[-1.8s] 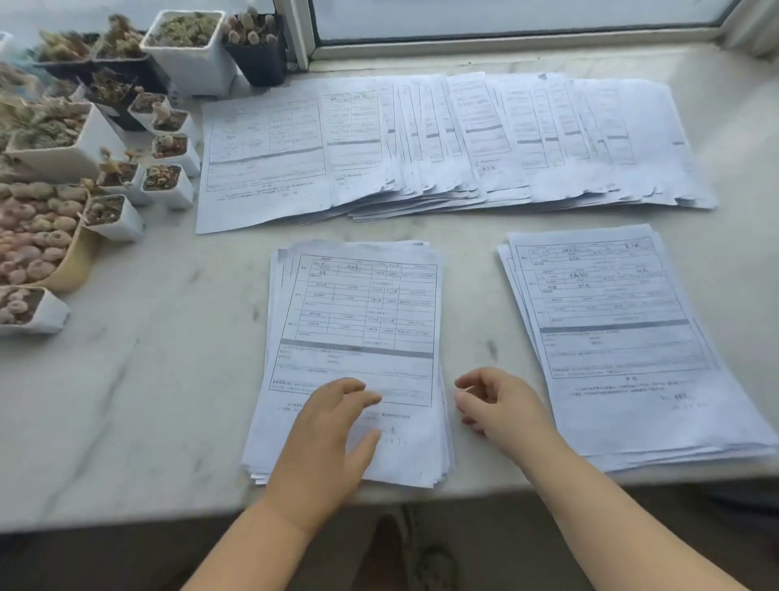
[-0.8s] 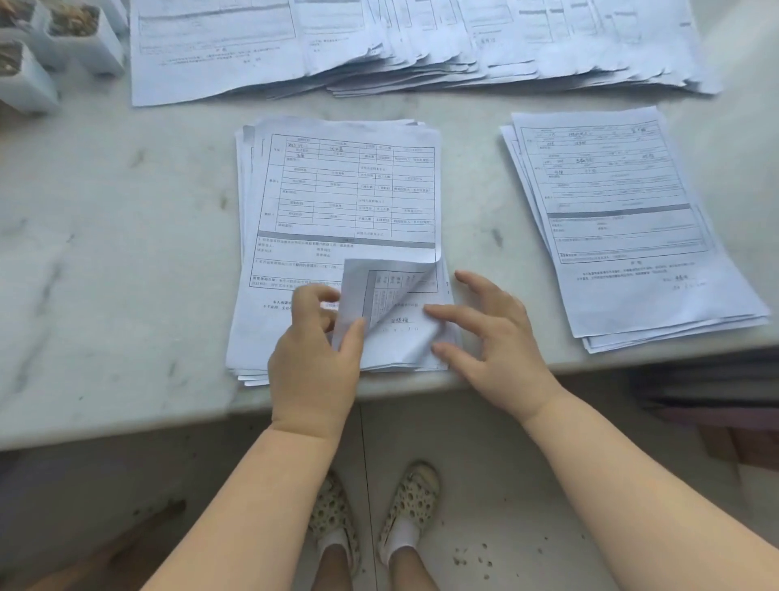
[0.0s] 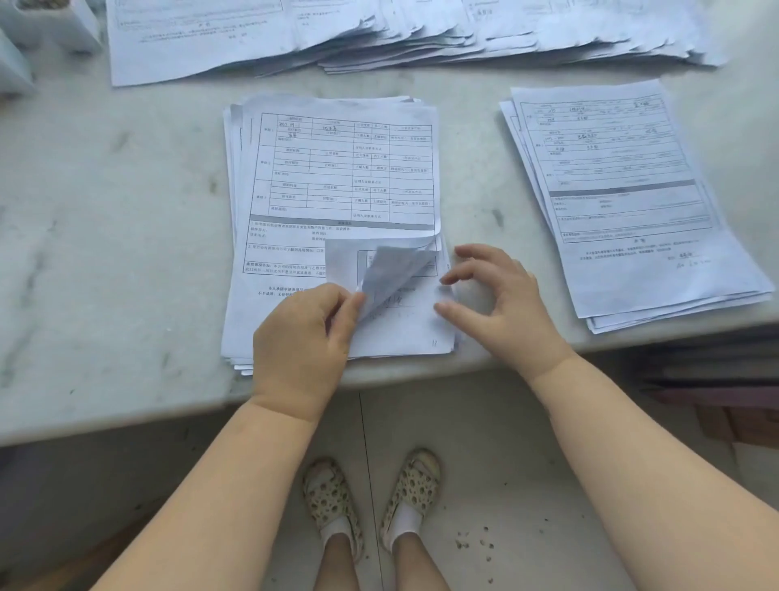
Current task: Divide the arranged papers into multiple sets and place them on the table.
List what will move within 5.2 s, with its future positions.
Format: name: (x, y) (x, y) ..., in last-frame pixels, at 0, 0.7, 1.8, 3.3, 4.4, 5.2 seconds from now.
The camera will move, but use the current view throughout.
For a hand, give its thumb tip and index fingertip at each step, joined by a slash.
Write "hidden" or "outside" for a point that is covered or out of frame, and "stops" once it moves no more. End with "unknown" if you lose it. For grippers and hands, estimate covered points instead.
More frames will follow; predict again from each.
set of printed forms: (338, 225) (337, 224) outside outside (305, 18) hidden
set of printed forms: (201, 34) (201, 34) (201, 34) (148, 11) (226, 25) (242, 36)
left hand: (356, 289)/(345, 321) (368, 315)/(355, 333) (198, 74)/(194, 62) (167, 15)/outside outside (280, 46)/(294, 49)
right hand: (436, 305)/(437, 284) (445, 269)/(455, 281) outside outside outside (404, 29)/(394, 25)

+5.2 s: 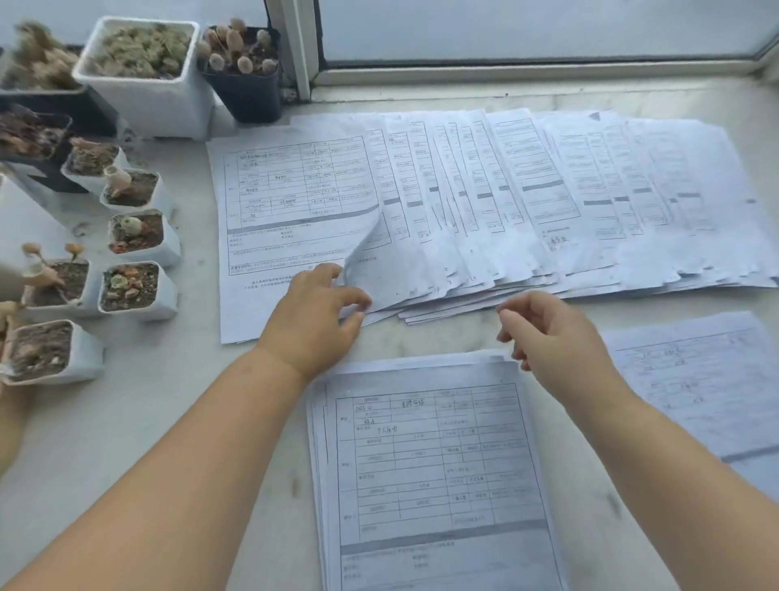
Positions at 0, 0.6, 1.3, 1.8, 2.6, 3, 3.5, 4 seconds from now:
set of printed forms: (438, 500) (438, 500) (420, 486) (420, 489) (419, 492) (422, 501) (349, 473) (282, 136)
set of printed forms: (298, 225) (318, 268) stops
left hand: (362, 306)/(373, 299) outside outside outside outside outside outside (247, 225)/(280, 168)
right hand: (503, 311)/(495, 312) outside outside outside outside outside (529, 568)/(531, 557) (474, 516)/(464, 464)

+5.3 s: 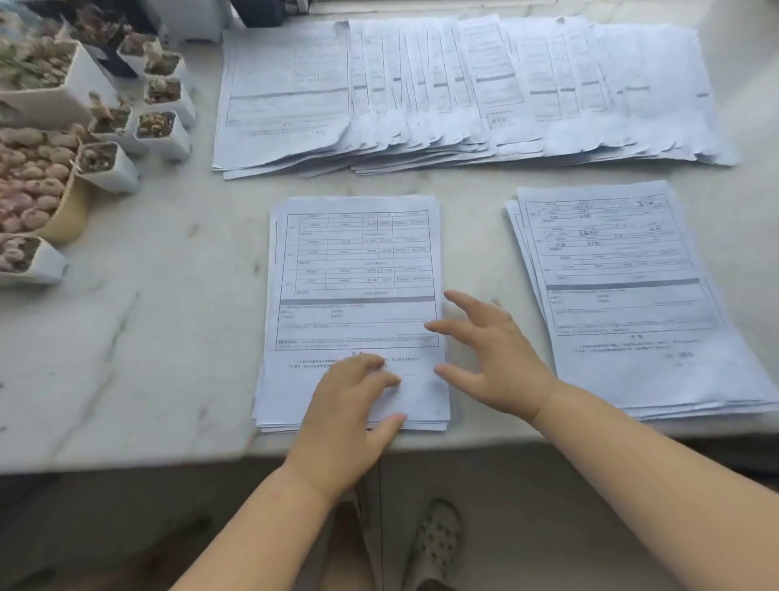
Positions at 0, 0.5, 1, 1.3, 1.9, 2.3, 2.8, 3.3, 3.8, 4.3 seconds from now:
set of printed forms: (357, 307) (356, 297) (357, 295) (357, 294) (360, 294) (360, 293) (366, 299) (482, 146) (455, 149) (461, 186)
left hand: (402, 415)/(397, 388) (400, 409)/(397, 396) (402, 403)/(379, 398) (390, 392)/(372, 408) (367, 371)/(370, 369) (369, 375)/(370, 375) (390, 422)/(385, 408) (327, 287)/(327, 258) (424, 401)/(414, 366) (415, 434)/(410, 409)
right hand: (435, 364)/(423, 326) (434, 391)/(422, 340) (422, 386)/(431, 359) (415, 379)/(437, 345) (411, 364)/(425, 380) (413, 358)/(430, 378) (418, 343)/(416, 351) (535, 242)/(531, 221) (527, 234)/(515, 212) (505, 299)/(495, 274)

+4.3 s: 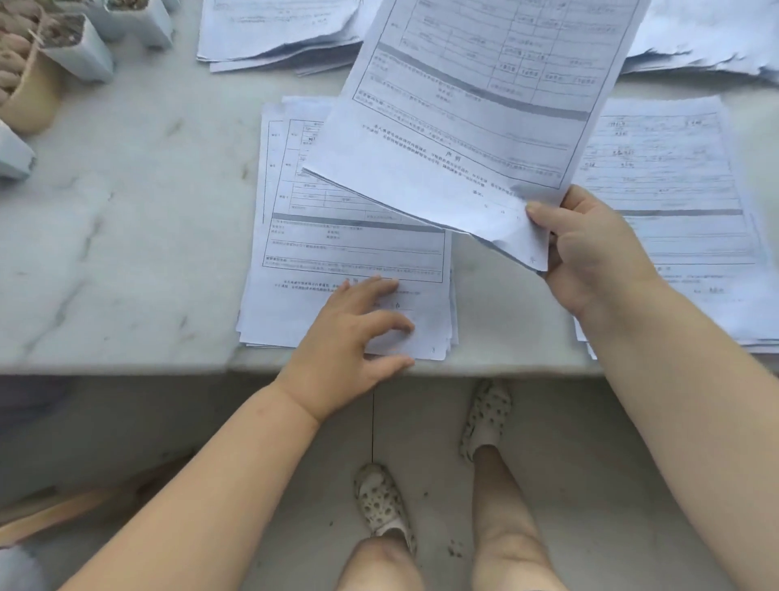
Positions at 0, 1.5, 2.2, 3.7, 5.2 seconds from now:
set of printed forms: (481, 97) outside outside outside outside
bunch of overlapping forms: (420, 5) (420, 5) (420, 5) outside outside
left hand: (411, 353)/(408, 331) outside (563, 16)/outside (465, 62)/(449, 30) (485, 34)/(456, 25)
right hand: (523, 212)/(514, 182) outside outside outside outside

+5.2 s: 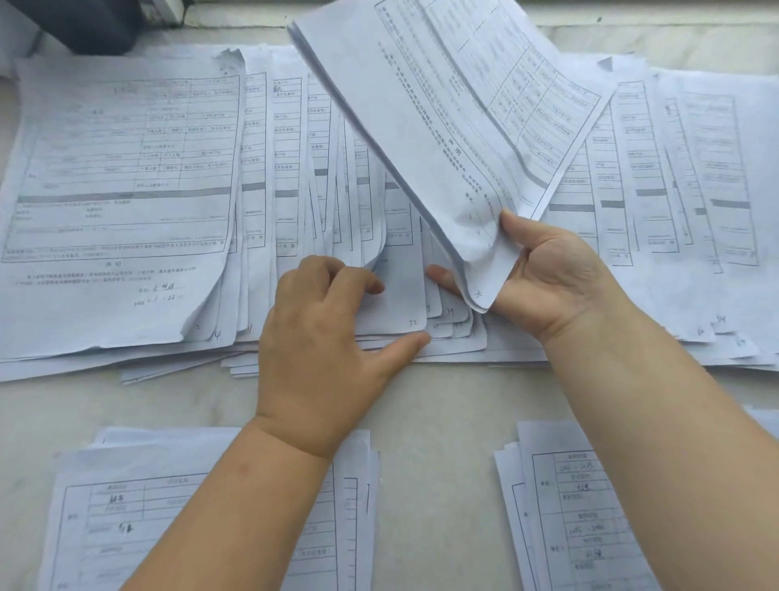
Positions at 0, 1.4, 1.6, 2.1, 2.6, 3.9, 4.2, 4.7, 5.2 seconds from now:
set of printed forms: (469, 134) (515, 131) (509, 134) (458, 111) (553, 96) hidden hidden hidden hidden
set of printed forms: (207, 530) (207, 530) (207, 530) (207, 530) (207, 530) (207, 530) (207, 530) (254, 519) (253, 513)
bunch of overlapping forms: (347, 201) (368, 195) (370, 196) (370, 195) (73, 84) (264, 286) stops
left hand: (420, 327)/(378, 292) (374, 274)/(372, 288) (372, 260)/(351, 310) (415, 301)/(368, 224) (124, 269)/(120, 249) outside outside outside outside
right hand: (491, 213)/(474, 189) (527, 208)/(508, 190) (510, 202)/(489, 183) (482, 185)/(451, 164) (595, 183)/(587, 157) outside outside outside outside

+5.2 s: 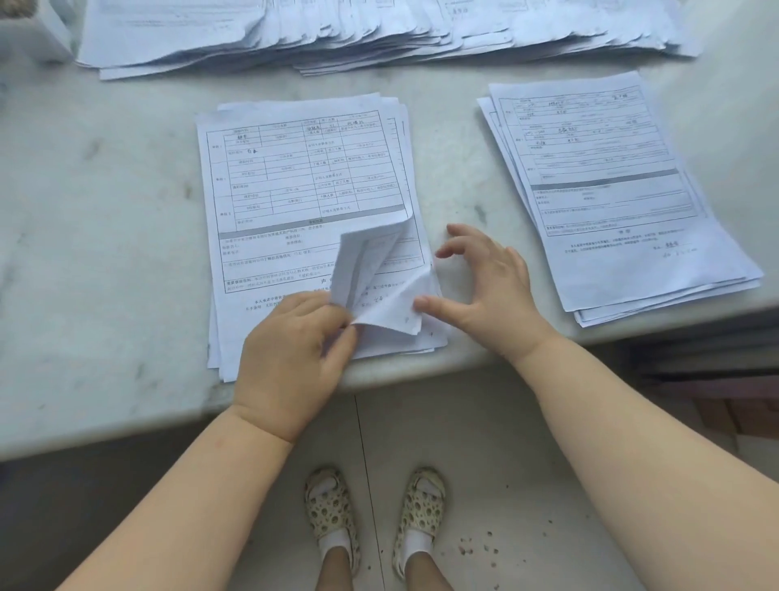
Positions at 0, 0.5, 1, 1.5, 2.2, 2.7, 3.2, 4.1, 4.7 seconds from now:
set of printed forms: (314, 229) (310, 226) (311, 225) (307, 225) (322, 198) outside hidden hidden hidden
left hand: (359, 324)/(349, 332) (378, 339)/(370, 314) (371, 332)/(369, 296) (342, 294)/(333, 311) (386, 288)/(382, 306) unknown
right hand: (411, 304)/(429, 264) (404, 305)/(416, 274) (406, 306)/(413, 273) (419, 297)/(410, 279) (426, 246)/(410, 250) outside unknown

